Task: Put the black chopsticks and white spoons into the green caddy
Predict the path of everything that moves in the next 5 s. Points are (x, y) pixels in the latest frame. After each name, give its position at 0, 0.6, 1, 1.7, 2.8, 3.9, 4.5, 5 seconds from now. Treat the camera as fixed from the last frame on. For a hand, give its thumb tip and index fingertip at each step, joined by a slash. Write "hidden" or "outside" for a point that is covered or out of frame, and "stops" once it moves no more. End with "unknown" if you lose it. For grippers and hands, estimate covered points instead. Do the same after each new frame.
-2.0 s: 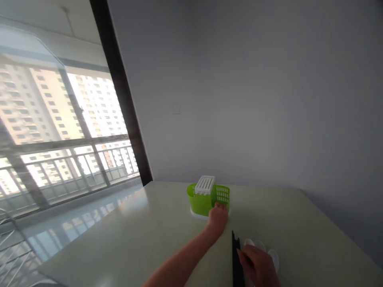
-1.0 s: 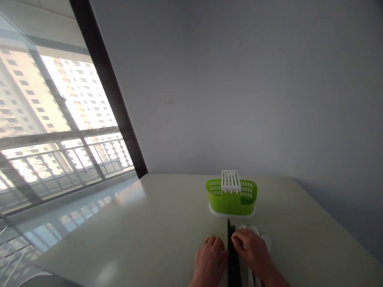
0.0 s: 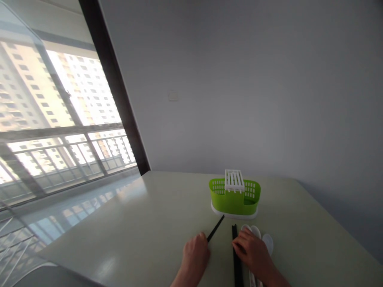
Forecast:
pair of black chopsticks: (207, 241) (228, 235) (228, 241) (219, 179) (223, 183) stops
pair of black chopsticks: (236, 258) (236, 258) (236, 258) (236, 258) (236, 258) (209, 228) (229, 235) (227, 233)
left hand: (200, 246)/(203, 245) (226, 246)/(231, 243) (228, 249)/(230, 247) (221, 175)/(220, 176) (233, 259)/(226, 255) (209, 229)/(212, 228) (229, 237)/(231, 235) (228, 232)/(230, 230)
right hand: (236, 243)/(235, 249) (225, 258)/(228, 260) (225, 263)/(223, 261) (236, 242)/(232, 241) (242, 233)/(239, 231) (235, 245)/(231, 241) (228, 255)/(227, 257) (230, 256)/(225, 252)

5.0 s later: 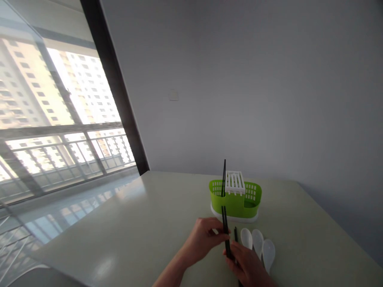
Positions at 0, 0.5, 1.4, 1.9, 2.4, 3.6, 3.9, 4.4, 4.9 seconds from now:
pair of black chopsticks: (227, 237) (215, 178) (221, 185) stops
pair of black chopsticks: (236, 238) (236, 238) (236, 238) (227, 244) (207, 231) (214, 175) (217, 183) stops
left hand: (228, 236)/(230, 234) (216, 172)/(215, 173) (217, 201)/(217, 199) (222, 250)/(222, 247) (205, 232)/(209, 230) (213, 169)/(214, 168) (217, 176)/(216, 178) (216, 177)/(216, 171) (240, 231)/(239, 225)
right hand: (229, 259)/(224, 255) (233, 251)/(229, 252) (236, 244)/(232, 245) (237, 240)/(234, 241) (232, 246)/(229, 246) (234, 243)/(232, 240) (232, 245)/(229, 244) (231, 249)/(228, 251) (229, 259)/(228, 263)

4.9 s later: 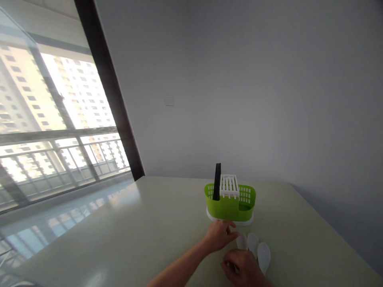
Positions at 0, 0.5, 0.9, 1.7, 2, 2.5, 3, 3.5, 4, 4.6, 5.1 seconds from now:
white spoon: (242, 242) (230, 237) (228, 240) (209, 184) (210, 186) stops
white spoon: (253, 244) (253, 244) (253, 244) (253, 244) (253, 244) (253, 244) (253, 244) (235, 235) (228, 244) (210, 184) (210, 184)
left hand: (237, 235)/(236, 229) (224, 221)/(223, 224) (222, 230)/(223, 231) (207, 179)/(206, 180) (206, 181)/(206, 177) (223, 207)/(220, 198) (247, 239)/(245, 230) (227, 220)/(227, 222) (220, 233)/(223, 231) (208, 176)/(207, 176) (208, 184)/(207, 180)
right hand: (226, 265)/(225, 270) (231, 243)/(233, 233) (226, 250)/(228, 255) (230, 246)/(228, 235) (230, 247)/(227, 239) (226, 258)/(234, 271) (231, 253)/(236, 266) (231, 247)/(235, 253) (226, 251)/(230, 260) (230, 246)/(228, 253) (229, 248)/(229, 258)

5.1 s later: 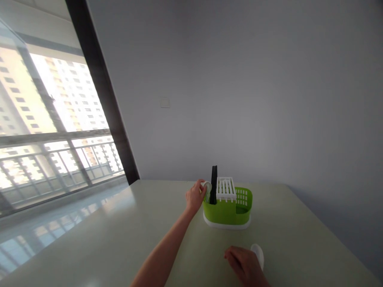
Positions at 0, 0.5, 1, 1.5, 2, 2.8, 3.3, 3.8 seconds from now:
green utensil caddy: (226, 205) (226, 205) (226, 205) (226, 205) (226, 205) (226, 205) (229, 205) (243, 201)
white spoon: (257, 254) (257, 254) (241, 248) (228, 252) (200, 187) (200, 190) stops
left hand: (205, 187)/(204, 183) (247, 248)/(248, 239) (233, 229)/(233, 232) (220, 241)/(222, 239) (196, 182)/(194, 183) (199, 205)/(198, 202) (197, 226)/(195, 234) (197, 227)/(196, 235)
right hand: (227, 253)/(227, 263) (237, 254)/(238, 265) (245, 241)/(245, 253) (226, 254)/(233, 266) (229, 250)/(226, 246) (234, 248)/(231, 241) (242, 215)/(246, 213) (257, 209)/(263, 211)

